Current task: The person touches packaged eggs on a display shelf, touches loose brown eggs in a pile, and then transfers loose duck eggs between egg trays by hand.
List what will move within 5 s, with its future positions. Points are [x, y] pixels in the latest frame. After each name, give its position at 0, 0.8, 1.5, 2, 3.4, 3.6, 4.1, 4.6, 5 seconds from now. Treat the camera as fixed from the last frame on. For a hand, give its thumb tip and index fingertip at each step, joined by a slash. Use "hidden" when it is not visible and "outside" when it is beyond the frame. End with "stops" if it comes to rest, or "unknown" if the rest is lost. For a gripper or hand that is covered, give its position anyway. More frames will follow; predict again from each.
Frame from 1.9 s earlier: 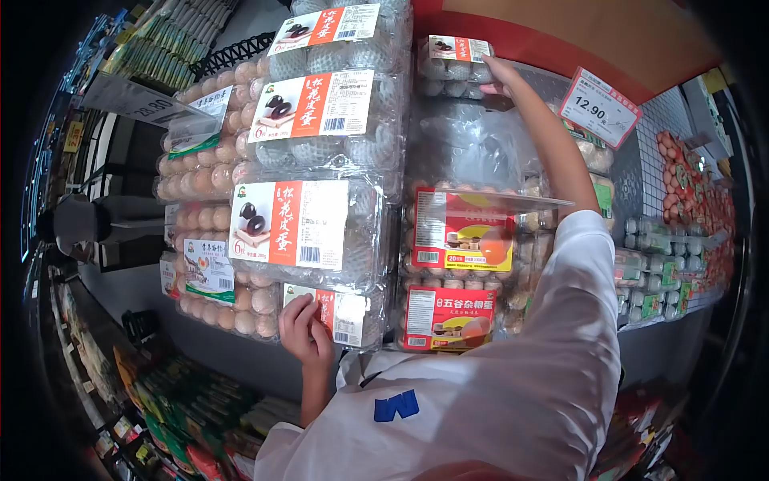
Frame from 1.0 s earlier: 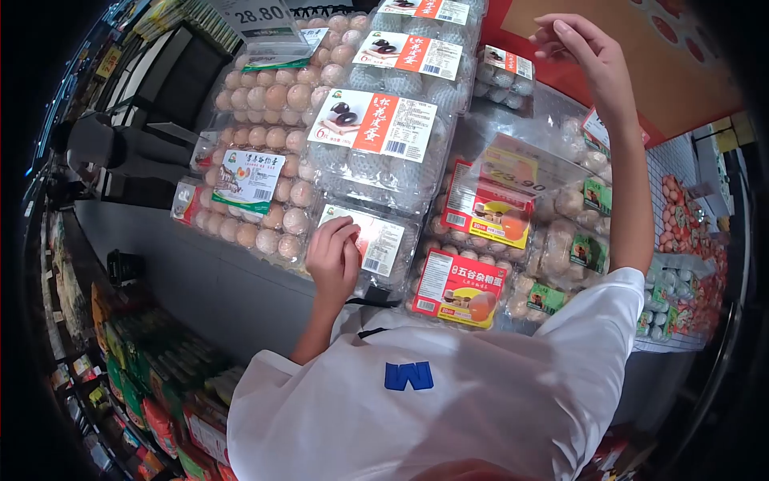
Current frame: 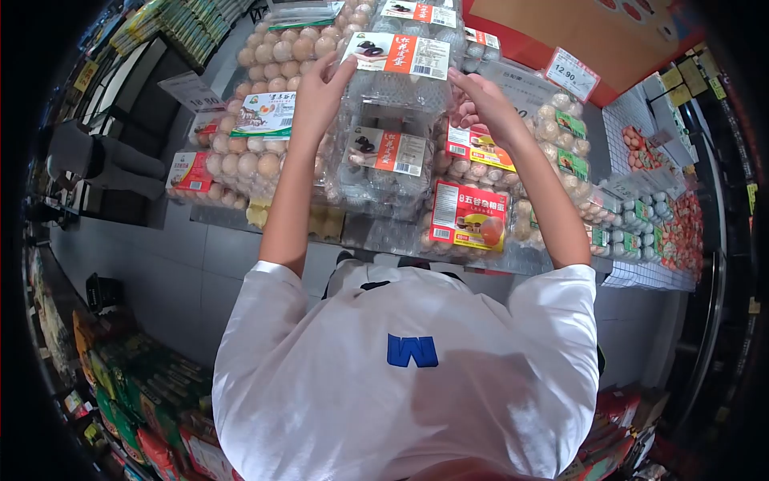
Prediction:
clear pack of century eggs with white and orange label: [396, 71] [384, 139] [383, 142] [382, 145] [382, 145] [382, 145] hidden hidden hidden
left hand: [357, 60]/[335, 57] [347, 131]/[334, 122] [342, 134]/[333, 118] [348, 133]/[354, 126] [543, 313]/[553, 305] [535, 295]/[546, 280] [630, 303]/[638, 298] [636, 289]/[642, 276] [658, 298]/[655, 290]
right hand: [447, 73]/[451, 95] [435, 139]/[434, 159] [439, 151]/[434, 167] [432, 243]/[428, 249] [453, 377]/[453, 378] [457, 375]/[458, 375] [560, 363]/[555, 362] [582, 358]/[580, 360] [617, 344]/[616, 346]

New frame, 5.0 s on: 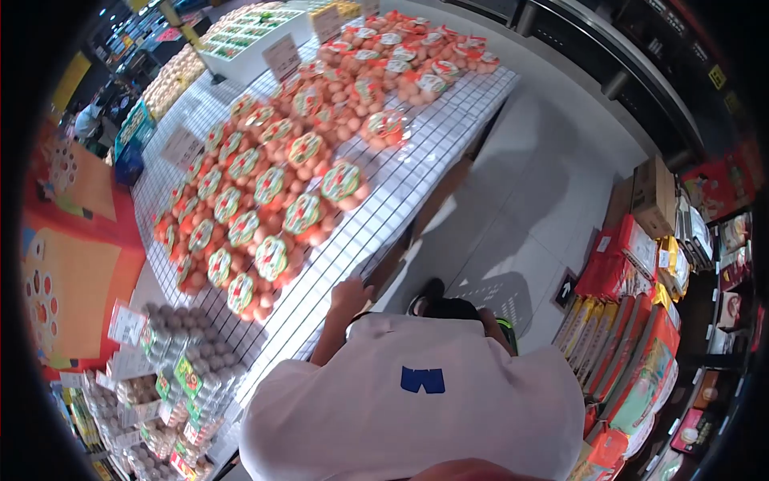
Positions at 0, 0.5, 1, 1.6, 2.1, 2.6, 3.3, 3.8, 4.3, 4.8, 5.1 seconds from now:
left hand: [373, 289]/[358, 283] [498, 163]/[493, 143] [533, 98]/[525, 87] [523, 88]/[511, 88] [489, 35]/[478, 33] [438, 15]/[428, 15] outside/[371, 0] outside [315, 1]/[304, 4] outside outside
right hand: [472, 314]/[475, 313] [529, 204]/[523, 207] [570, 196]/[568, 200] [575, 121]/[573, 125] [509, 52]/[508, 56] [483, 43]/[483, 46] [393, 9]/[393, 12] [372, 6]/[373, 9] [338, 9]/[339, 11] [317, 7]/[318, 9] [302, 11]/[304, 13]

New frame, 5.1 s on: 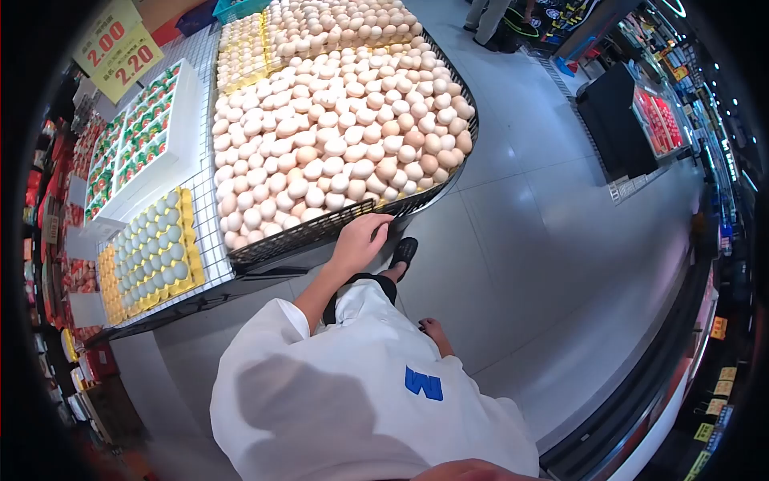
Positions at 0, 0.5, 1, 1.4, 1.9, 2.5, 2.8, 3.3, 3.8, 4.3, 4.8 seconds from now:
left hand: [385, 228]/[390, 220] [458, 131]/[459, 129] [482, 82]/[480, 79] [507, 66]/[501, 63] [464, 44]/[459, 39] [416, 3]/outside outside outside outside outside outside
right hand: [418, 318]/[417, 319] [494, 231]/[491, 235] [492, 169]/[491, 175] [542, 161]/[540, 164] [506, 114]/[505, 120] [446, 55]/[448, 58] [431, 43]/[432, 46] [437, 28]/[438, 31] outside outside outside

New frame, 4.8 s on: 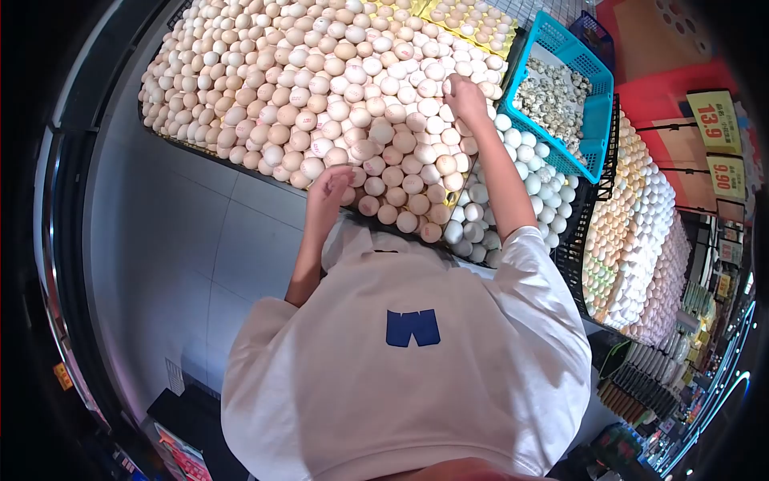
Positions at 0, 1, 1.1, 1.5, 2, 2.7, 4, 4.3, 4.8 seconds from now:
left hand: [345, 176]/[352, 169] [317, 162]/[326, 156] [319, 161]/[328, 155] [343, 156]/[351, 150] [341, 151]/[350, 144] [337, 151]/[346, 142] stops
right hand: [445, 96]/[452, 83] [404, 85]/[409, 70] [408, 84]/[413, 69] [485, 134]/[488, 129] [464, 108]/[473, 108] [465, 107]/[478, 99] [468, 99]/[474, 93] [482, 96]/[487, 91] [466, 89]/[476, 75]

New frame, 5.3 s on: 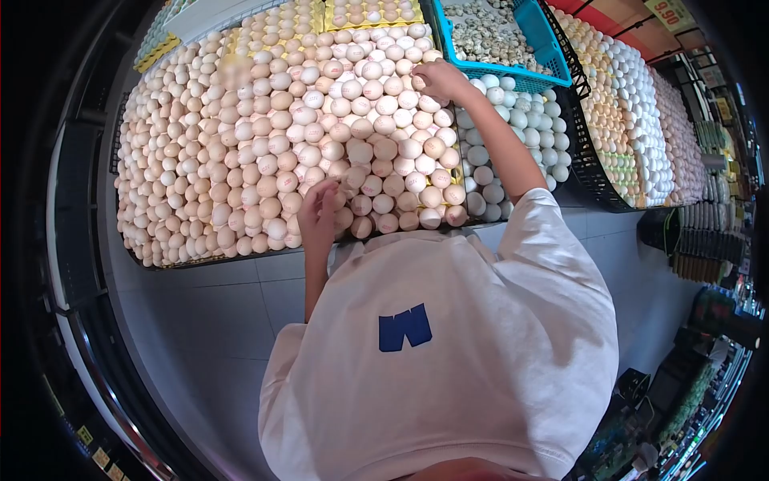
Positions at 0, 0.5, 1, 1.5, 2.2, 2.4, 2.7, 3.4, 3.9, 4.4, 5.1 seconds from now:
light brown egg: [418, 81] [422, 84] [428, 103] stops
cream egg: hidden hidden [433, 123] [433, 141] [409, 128] stops
pale whitish egg: [410, 149] [410, 149] [410, 149] [410, 149] [410, 149] [410, 149] [407, 149] [434, 127] stops
right hand: [423, 90]/[412, 74] [420, 85]/[416, 74] [431, 126]/[430, 119] [440, 152]/[429, 133] [419, 136]/[408, 121] [417, 145]/[412, 132] [406, 163]/[408, 146] [437, 136]/[437, 120] [437, 138]/[437, 121] [446, 174]/[445, 169] [386, 164]/[380, 142]

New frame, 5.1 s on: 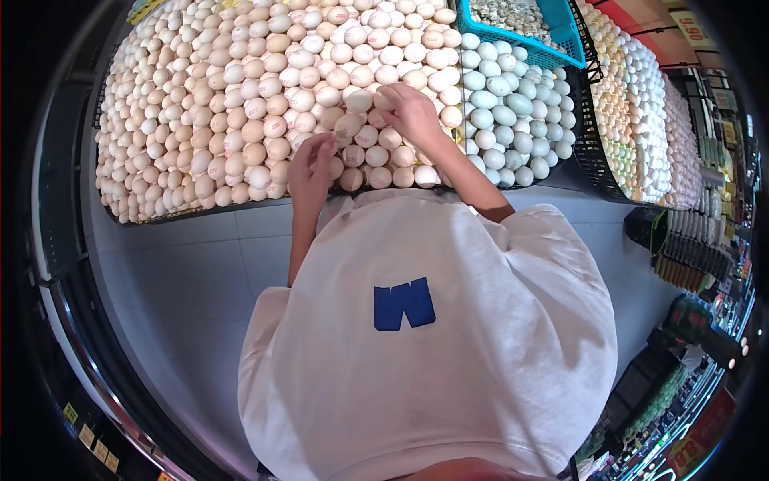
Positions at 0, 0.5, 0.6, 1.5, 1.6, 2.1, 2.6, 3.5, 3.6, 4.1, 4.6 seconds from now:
beige egg: [384, 100] [444, 108] [443, 107] [437, 103] stops
off-white egg: [359, 102] [359, 102] [359, 102] [365, 108] [364, 109] [408, 106] [409, 103] [411, 102] [411, 102] hidden hidden
pale tan egg: [347, 126] [347, 126] [347, 126] [347, 126] [347, 126] [347, 126] [347, 126] [344, 130] [344, 129] [382, 105] [382, 104]
right hand: [385, 114]/[381, 90] [445, 120]/[446, 98] [442, 119]/[443, 98] [376, 120]/[364, 97] [373, 121]/[358, 98] [412, 119]/[409, 97] [417, 116]/[407, 95] [348, 141]/[338, 123] [348, 141]/[336, 125] [387, 112]/[378, 100] [382, 118]/[378, 98]

